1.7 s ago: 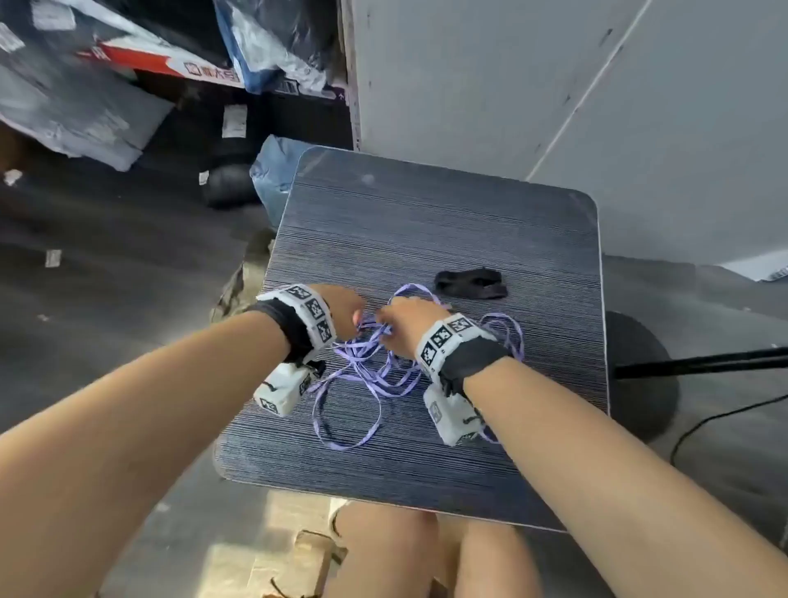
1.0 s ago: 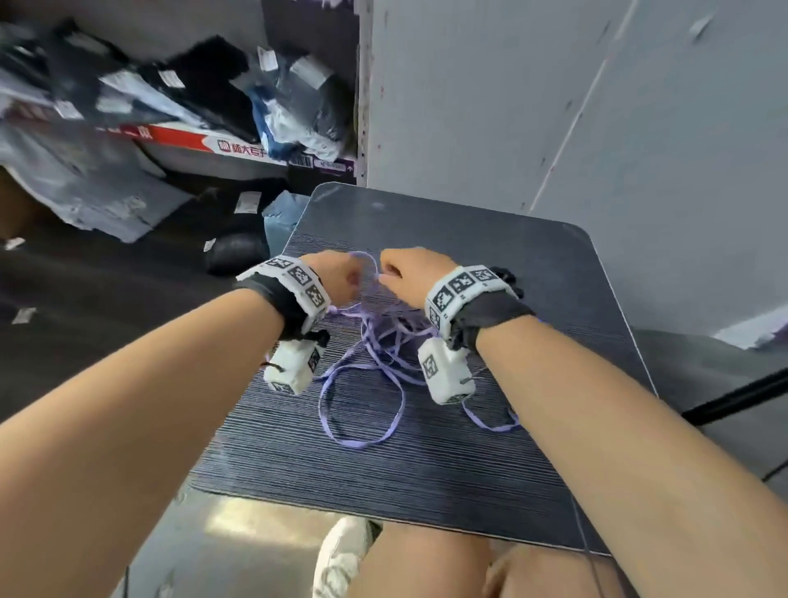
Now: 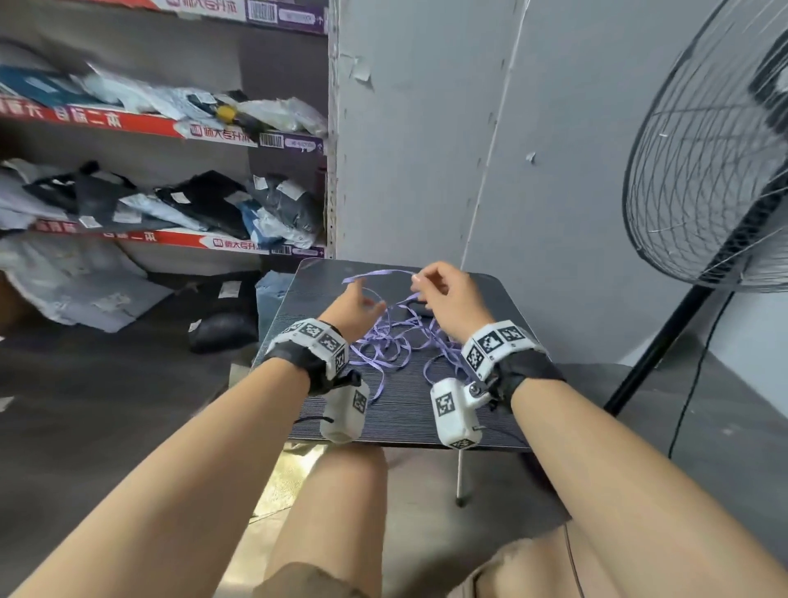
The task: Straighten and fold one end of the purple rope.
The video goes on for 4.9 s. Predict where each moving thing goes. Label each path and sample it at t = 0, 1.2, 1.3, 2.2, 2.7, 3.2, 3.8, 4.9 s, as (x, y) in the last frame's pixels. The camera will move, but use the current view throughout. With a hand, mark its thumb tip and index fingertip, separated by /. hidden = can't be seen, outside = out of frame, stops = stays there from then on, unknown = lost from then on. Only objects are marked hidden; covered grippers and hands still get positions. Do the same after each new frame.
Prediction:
left hand: (386, 302)/(367, 276) (345, 309)/(345, 312) (349, 306)/(349, 307) (377, 254)/(380, 266) (373, 275)/(389, 273) (377, 277)/(394, 282) (367, 291)/(375, 289) (390, 292)/(395, 290)
right hand: (415, 276)/(414, 285) (455, 287)/(450, 289) (434, 299)/(432, 292) (441, 300)/(435, 311) (443, 288)/(432, 286) (396, 314)/(406, 344) (393, 322)/(397, 329) (398, 318)/(394, 306)

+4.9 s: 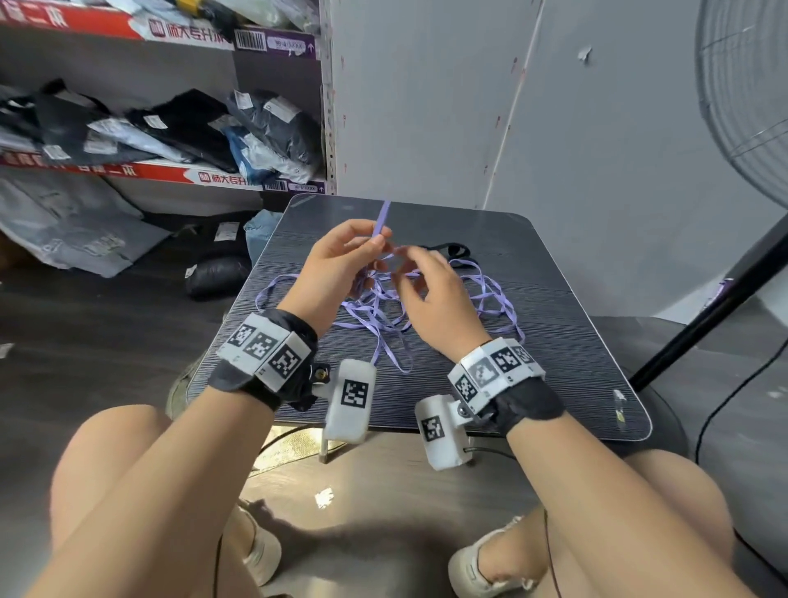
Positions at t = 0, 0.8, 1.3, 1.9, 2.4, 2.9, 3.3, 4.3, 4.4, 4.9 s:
purple rope: (384, 308) (385, 305) (376, 302) (360, 306) (365, 301) (379, 298) (380, 310) (401, 306) (401, 304) (403, 293)
left hand: (382, 237)/(389, 234) (384, 241)/(397, 249) (342, 227)/(346, 239) (332, 210)/(333, 220) (335, 186)/(340, 194) (352, 212)/(358, 225) (371, 261)/(380, 273) (382, 285)/(376, 320) (379, 280)/(374, 317) (375, 262)/(374, 301)
right hand: (395, 272)/(391, 255) (388, 261)/(384, 231) (390, 289)/(395, 300) (355, 283)/(373, 235) (388, 268)/(374, 273) (404, 284)/(382, 277) (378, 304)/(374, 306) (436, 270)/(434, 281) (433, 266)/(431, 277) (428, 230)/(424, 217)

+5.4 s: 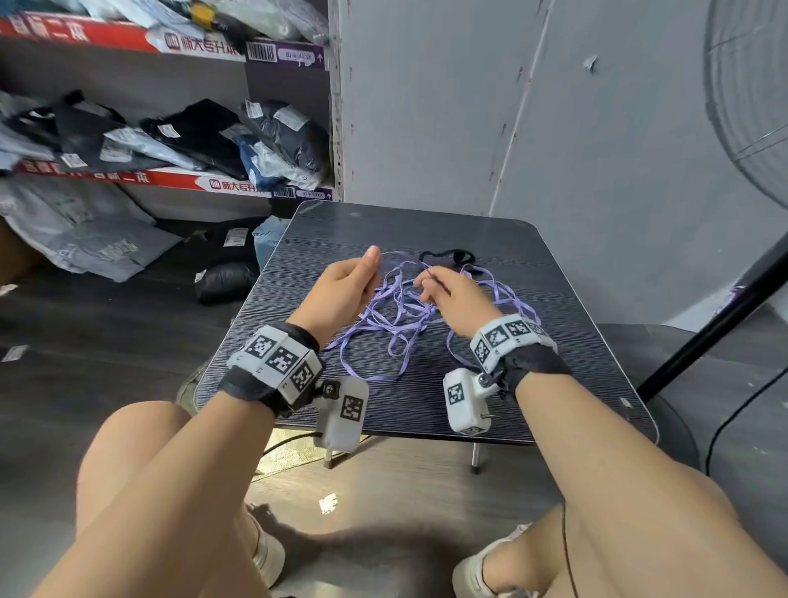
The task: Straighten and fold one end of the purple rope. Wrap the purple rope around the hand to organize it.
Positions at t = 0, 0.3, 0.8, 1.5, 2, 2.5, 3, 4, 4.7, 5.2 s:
purple rope: (404, 308) (402, 314) (396, 313) (393, 327) (394, 329) (397, 319) (403, 310) (399, 308) (409, 304) (394, 312)
left hand: (377, 247)/(365, 288) (396, 238)/(397, 267) (334, 214)/(340, 224) (378, 262)/(371, 265) (386, 275)/(379, 279) (383, 276)/(380, 292) (365, 264)/(365, 278) (381, 237)/(362, 266) (365, 240)/(372, 265) (389, 239)/(401, 263)
right hand: (424, 278)/(417, 290) (395, 303)/(398, 299) (415, 321)/(387, 274) (399, 307)/(386, 302) (404, 301)/(390, 297) (412, 297)/(400, 290) (428, 292)/(422, 297) (426, 305)/(427, 305) (458, 308)/(439, 275) (407, 273)/(410, 276)

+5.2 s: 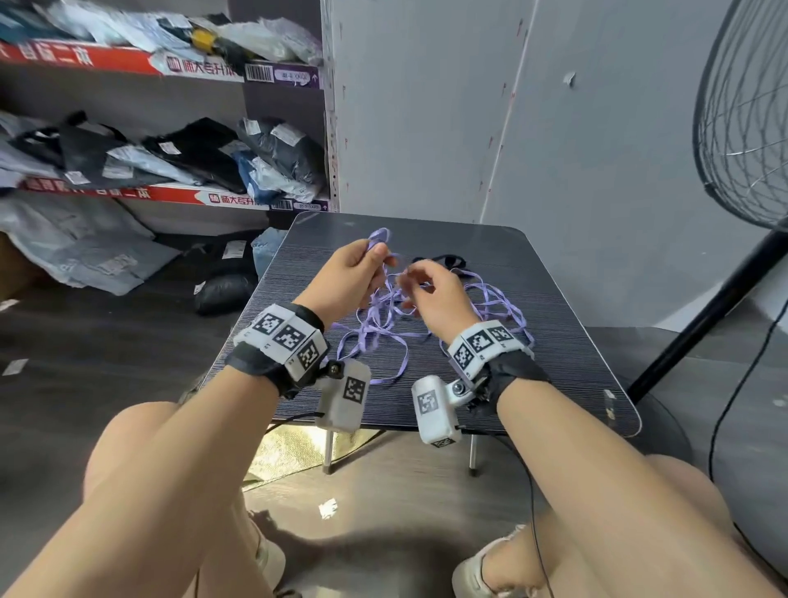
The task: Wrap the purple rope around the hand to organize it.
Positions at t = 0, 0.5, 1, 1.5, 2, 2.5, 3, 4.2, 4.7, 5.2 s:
purple rope: (387, 311) (401, 308) (415, 311) (396, 308) (388, 303) (397, 303) (395, 305) (395, 305) (390, 302) (379, 313)
left hand: (380, 243)/(392, 264) (351, 231)/(359, 255) (320, 219)/(331, 241) (371, 216)/(382, 247) (388, 230)/(381, 265) (380, 244)/(391, 271) (376, 239)/(376, 265) (399, 220)/(415, 247) (380, 213)/(384, 217) (382, 244)/(381, 232)
right hand: (399, 275)/(402, 278) (447, 304)/(445, 302) (472, 302)/(463, 294) (401, 257)/(382, 254) (394, 265)/(370, 230) (405, 263)/(396, 259) (403, 260)/(393, 270) (415, 277)/(401, 260) (415, 308)/(406, 289) (395, 306)/(382, 305)

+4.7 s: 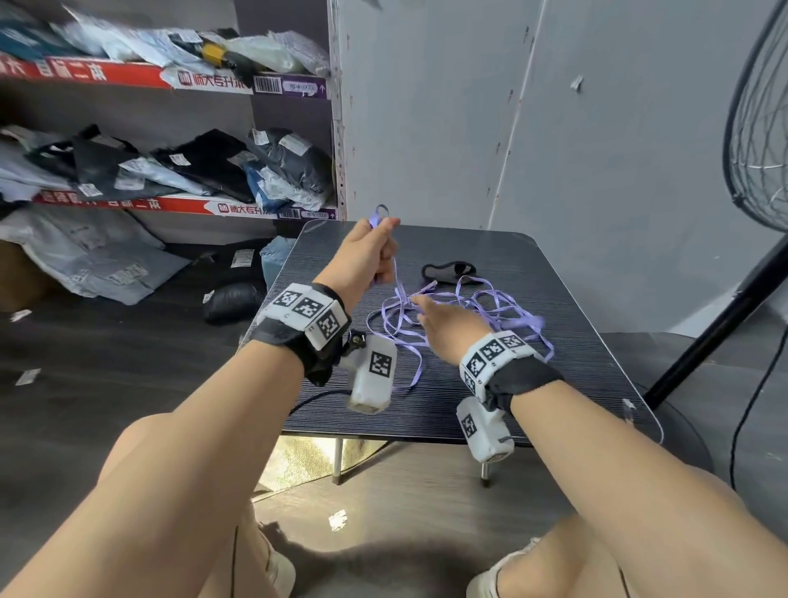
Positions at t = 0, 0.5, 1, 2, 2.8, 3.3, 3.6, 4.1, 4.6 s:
purple rope: (401, 311) (391, 321) (395, 324) (417, 318) (423, 313) (412, 309) (420, 310) (426, 309) (429, 308)
left hand: (391, 221)/(396, 225) (394, 253)/(392, 240) (402, 256)/(407, 261) (412, 297)/(393, 307) (341, 262)/(348, 285) (395, 247)/(397, 277) (416, 245)/(416, 278) (385, 230)/(394, 259) (364, 225)/(378, 258)
right hand: (426, 317)/(417, 297) (407, 315)/(393, 313) (399, 307)/(401, 282) (432, 301)/(432, 305) (470, 305)/(490, 293) (420, 279)/(437, 245) (434, 272)/(437, 273) (472, 286)/(470, 271) (485, 271)/(478, 271)

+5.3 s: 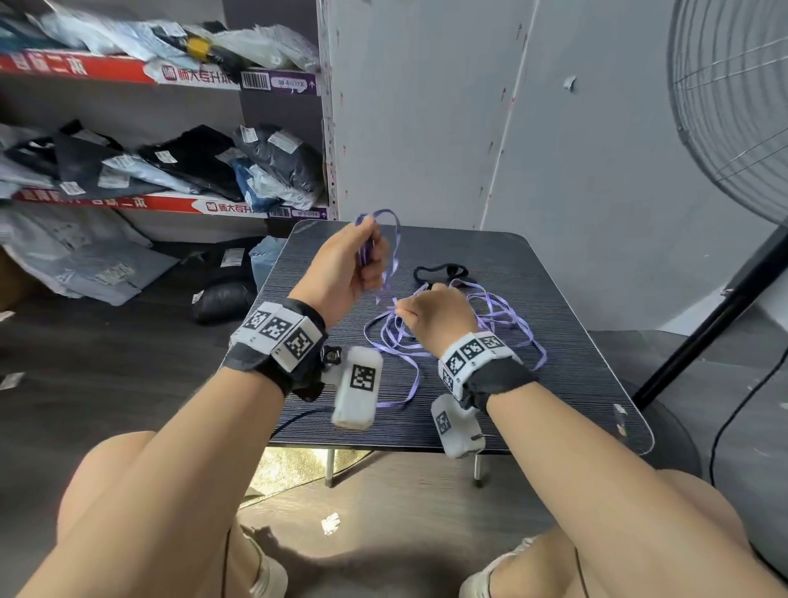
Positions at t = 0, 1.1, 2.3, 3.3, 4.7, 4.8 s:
purple rope: (399, 321) (390, 327) (388, 325) (417, 326) (412, 330) (412, 331)
left hand: (370, 217)/(373, 238) (369, 252)/(370, 258) (376, 277)/(368, 288) (344, 270)/(320, 295) (364, 233)/(347, 281) (378, 240)/(362, 284)
right hand: (401, 301)/(410, 314) (399, 322)/(396, 320) (393, 319)/(391, 290) (448, 315)/(440, 297) (448, 257)/(435, 254) (442, 244)/(432, 241)

